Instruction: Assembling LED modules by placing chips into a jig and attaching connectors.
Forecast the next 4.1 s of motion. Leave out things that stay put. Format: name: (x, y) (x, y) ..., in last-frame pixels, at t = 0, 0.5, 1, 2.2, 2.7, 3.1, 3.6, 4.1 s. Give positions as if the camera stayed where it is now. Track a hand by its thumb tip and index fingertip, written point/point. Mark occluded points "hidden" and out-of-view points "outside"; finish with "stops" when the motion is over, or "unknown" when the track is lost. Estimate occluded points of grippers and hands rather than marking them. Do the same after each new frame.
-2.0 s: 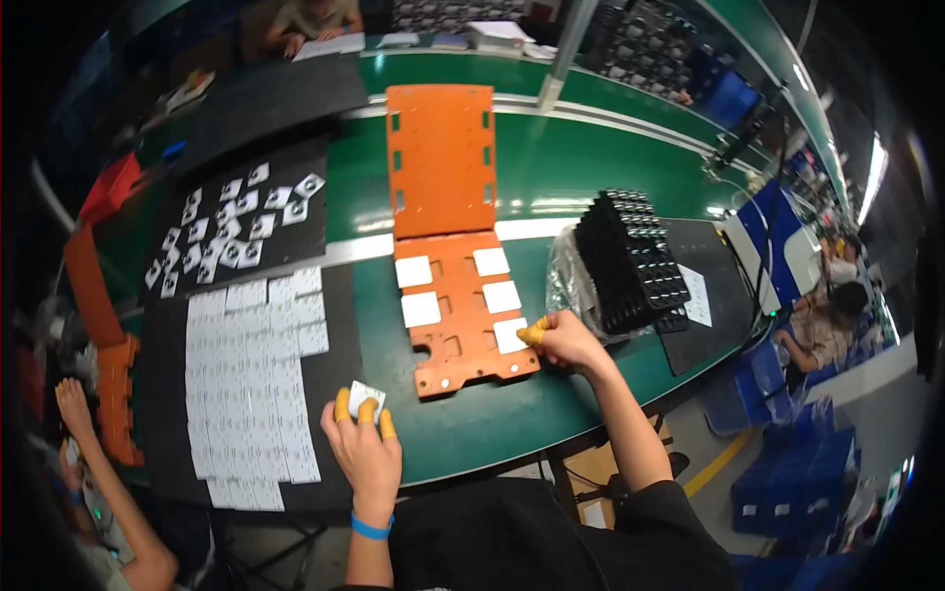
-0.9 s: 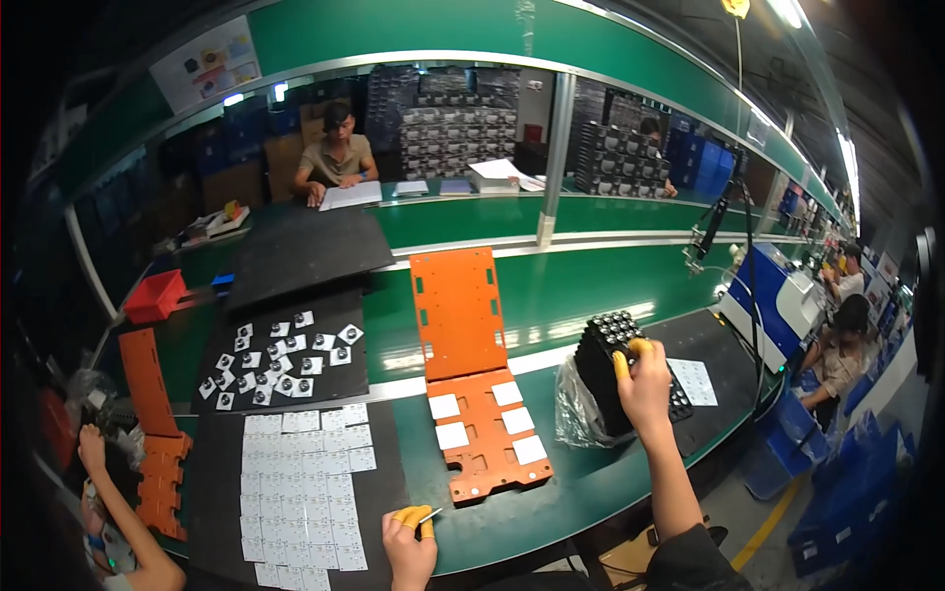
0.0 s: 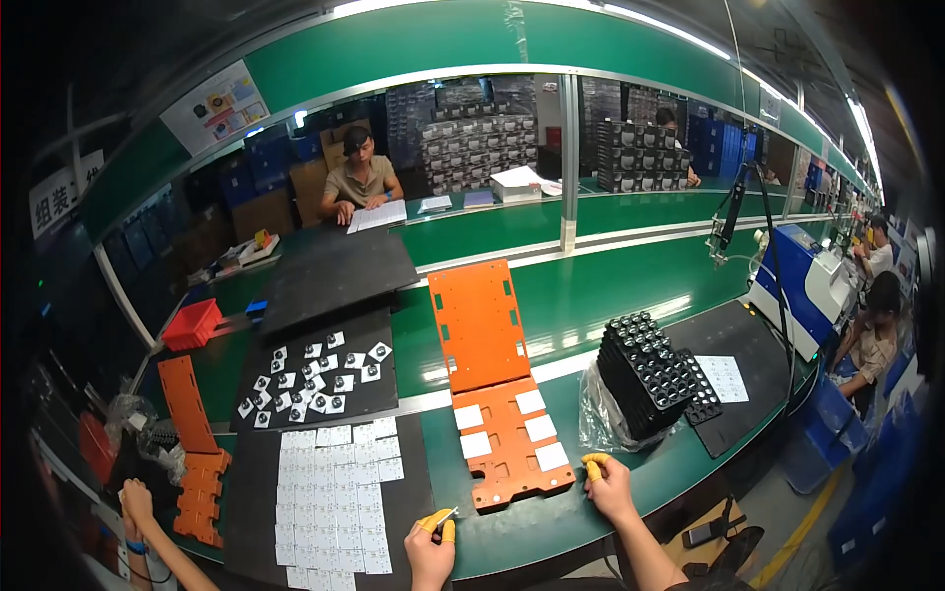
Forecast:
white square LED board: (447, 516) (435, 521) (501, 544) (526, 534) (520, 545) (528, 547) (500, 529) (474, 478)
left hand: (451, 524)/(447, 512) (438, 523)/(433, 513) (509, 548)/(504, 531) (533, 555)/(526, 522) (522, 559)/(515, 535) (517, 560)/(508, 542) (489, 532)/(488, 527) (468, 477)/(465, 493)
right hand: (587, 466)/(584, 463) (593, 465)/(589, 464) (523, 550)/(524, 526) (526, 551)/(532, 533) (532, 559)/(525, 534) (523, 560)/(524, 542) (547, 539)/(546, 521) (588, 496)/(587, 477)

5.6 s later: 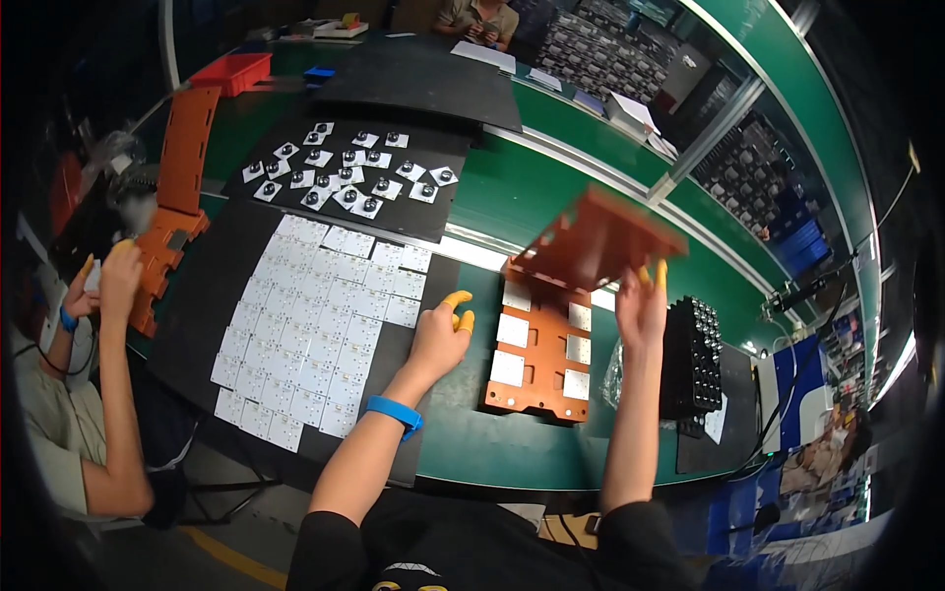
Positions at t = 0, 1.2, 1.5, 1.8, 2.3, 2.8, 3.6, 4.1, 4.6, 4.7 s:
orange hinged jig: (545, 332) (545, 332) (547, 298) (548, 296) (524, 310) (486, 288) (171, 371) (176, 398) (215, 380) (213, 381)
left hand: (469, 317)/(467, 303) (480, 320)/(475, 299) (482, 319)/(474, 298) (483, 313)/(474, 296) (492, 309)/(493, 297) (470, 312)/(463, 278) (140, 438)/(138, 404) (146, 458)/(147, 428) (187, 416)/(184, 392) (186, 416)/(184, 394)
right hand: (668, 265)/(641, 260) (582, 343)/(571, 341) (581, 311)/(571, 311) (581, 313)/(572, 310) (566, 329)/(560, 317) (548, 312)/(522, 313) (528, 314)/(510, 317) (521, 355)/(506, 352) (561, 427)/(544, 424) (571, 429)/(553, 426)

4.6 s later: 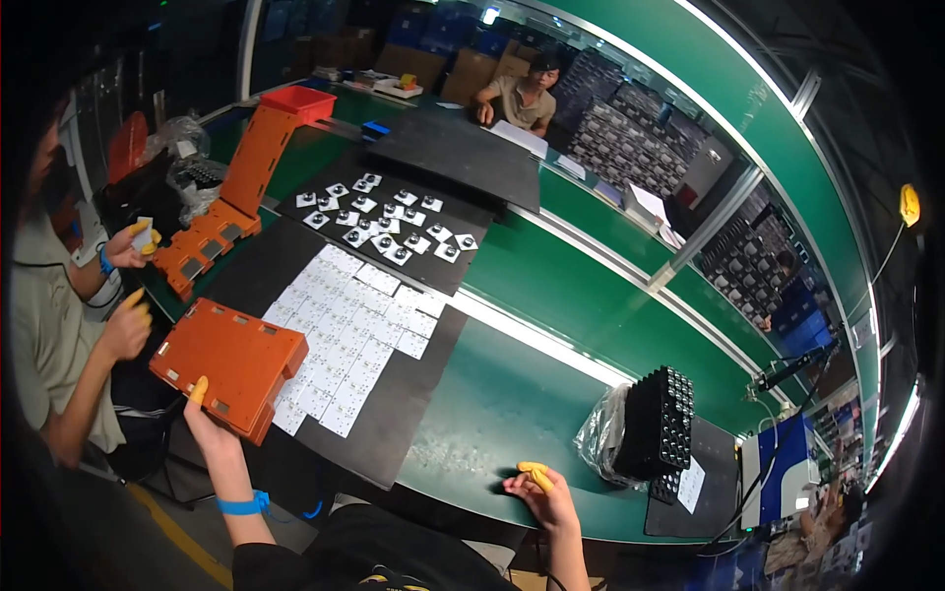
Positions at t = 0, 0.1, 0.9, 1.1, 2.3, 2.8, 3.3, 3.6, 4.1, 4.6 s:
orange hinged jig: (229, 363) (227, 362) (159, 238) hidden hidden hidden hidden hidden hidden hidden
orange hinged jig: hidden hidden hidden hidden hidden hidden hidden (562, 572) outside (627, 533)
left hand: (200, 377)/(202, 359) (200, 377)/(202, 361) (128, 359)/(143, 333) (172, 361)/(181, 337) (466, 490)/(484, 462) (475, 493)/(493, 467) (484, 500)/(500, 475) (488, 501)/(502, 477) (491, 502)/(507, 475) (507, 474)/(521, 438)
right hand: (534, 471)/(518, 466) (542, 475)/(527, 471) (541, 481)/(525, 474) (560, 500)/(550, 487) (479, 516)/(481, 512) (489, 513)/(495, 515) (560, 542)/(553, 540) (574, 583)/(572, 579) outside outside

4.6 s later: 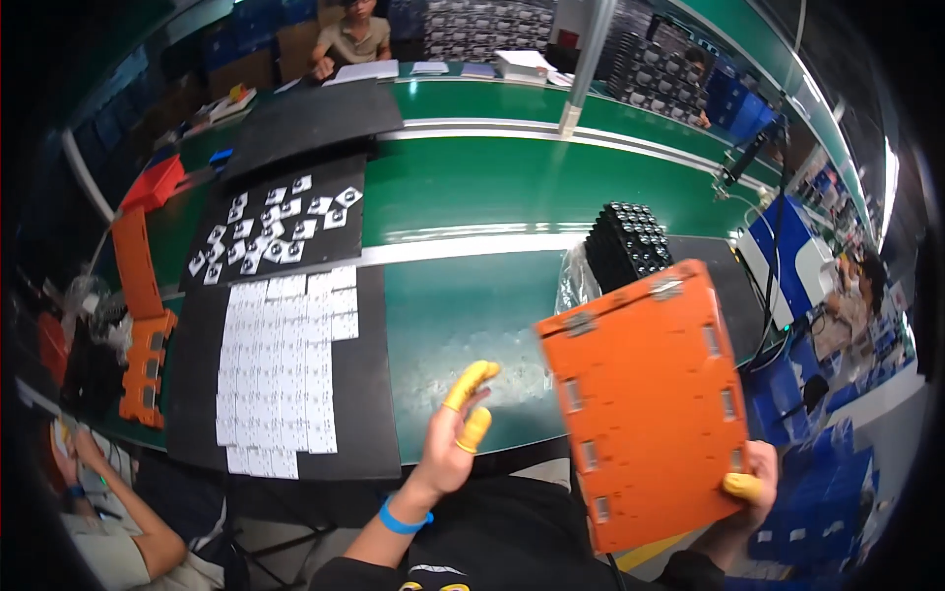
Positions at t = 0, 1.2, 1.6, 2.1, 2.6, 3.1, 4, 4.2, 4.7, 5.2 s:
orange hinged jig: (650, 406) (494, 368) (484, 359) (480, 356) (486, 363) (474, 359) (463, 363) (455, 366) (462, 366) (476, 363)
left hand: (483, 411)/(480, 364) (442, 311)/(429, 299) (443, 303)/(426, 286) (432, 296)/(424, 285) (468, 427)/(450, 380) (477, 459)/(460, 409) (472, 451)/(438, 401) (475, 450)/(429, 405) (475, 451)/(458, 409) (475, 453)/(458, 412)
right hand: (727, 478)/(720, 459) (559, 407)/(550, 398) (540, 418)/(535, 395) (533, 417)/(530, 402) (538, 414)/(536, 409) (538, 413)/(548, 383) (508, 430)/(475, 398) (520, 422)/(484, 390) (528, 261)/(547, 237) (520, 272)/(516, 264)

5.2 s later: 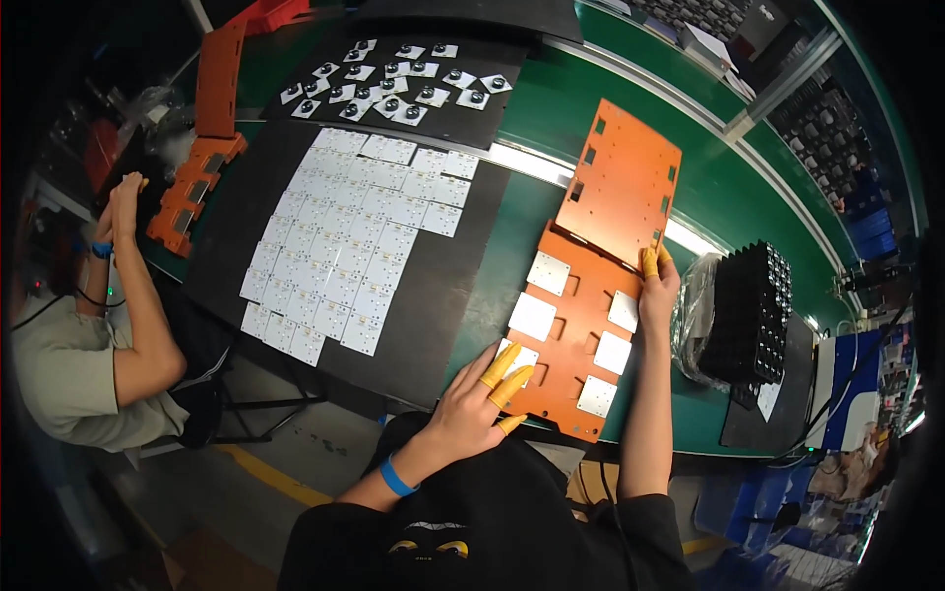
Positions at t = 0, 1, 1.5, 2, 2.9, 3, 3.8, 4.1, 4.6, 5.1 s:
white square LED board: hidden hidden (454, 274) (457, 278) (556, 365) (556, 367) (588, 390) (579, 396) (592, 407) (663, 386)
round black lens: hidden hidden hidden hidden (579, 396) (574, 393) (590, 403) (575, 405) (582, 410) (658, 385)
left hand: (517, 416)/(525, 368) (475, 301)/(458, 251) (459, 287)/(453, 267) (463, 293)/(442, 262) (537, 365)/(540, 337) (542, 373)/(544, 338) (556, 408)/(583, 371) (561, 420)/(591, 375) (567, 420)/(586, 385) (524, 267)/(512, 252)
right hand: (647, 251)/(645, 240) (638, 251)/(633, 246) (625, 322)/(637, 303) (777, 327)/(787, 322) (573, 414)/(592, 386) (563, 412)/(586, 387) (578, 420)/(605, 401) (574, 418)/(591, 404) (579, 425)/(592, 391) (659, 391)/(659, 379)

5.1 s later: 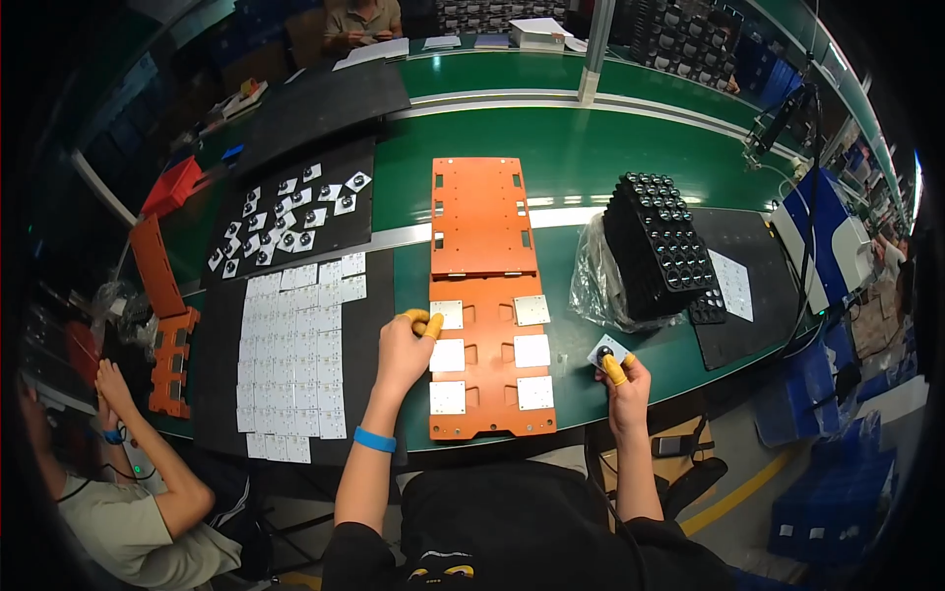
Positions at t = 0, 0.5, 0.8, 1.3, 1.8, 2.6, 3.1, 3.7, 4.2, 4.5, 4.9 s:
white square LED board: (608, 353) (594, 339) (593, 339) (589, 340) (579, 345) (566, 354) (574, 342) (600, 353) stops
round black lens: (604, 355) (589, 342) (589, 342) (584, 344) (575, 348) (560, 356) (569, 343) (593, 354) stops
white square LED module: (446, 315) (449, 310) (451, 311) (449, 313) (419, 278) hidden hidden hidden hidden hidden hidden
white square LED module: (447, 355) (447, 355) (449, 352) (443, 355) (414, 324) (416, 260) (418, 227) (432, 209) hidden hidden hidden
white square LED module: (447, 397) (447, 397) (447, 397) (447, 397) (447, 397) (447, 397) (447, 397) (447, 397) (449, 396) (382, 323) (394, 208)
left hand: (435, 319)/(423, 312) (437, 329)/(426, 328) (433, 323)/(425, 332) (429, 320)/(423, 331) (401, 286)/(401, 296) (417, 204)/(414, 206) (408, 229)/(413, 219) (419, 272)/(407, 238) (442, 390)/(426, 394) (378, 323)/(367, 334) (385, 221)/(378, 220)
right hand: (606, 360)/(604, 350) (592, 348)/(589, 337) (591, 346)/(587, 337) (587, 348)/(583, 340) (577, 354)/(575, 342) (560, 362)/(562, 348) (567, 350)/(570, 338) (590, 355)/(606, 347) (609, 354)/(626, 340) (613, 354)/(623, 341) (611, 357)/(614, 352)

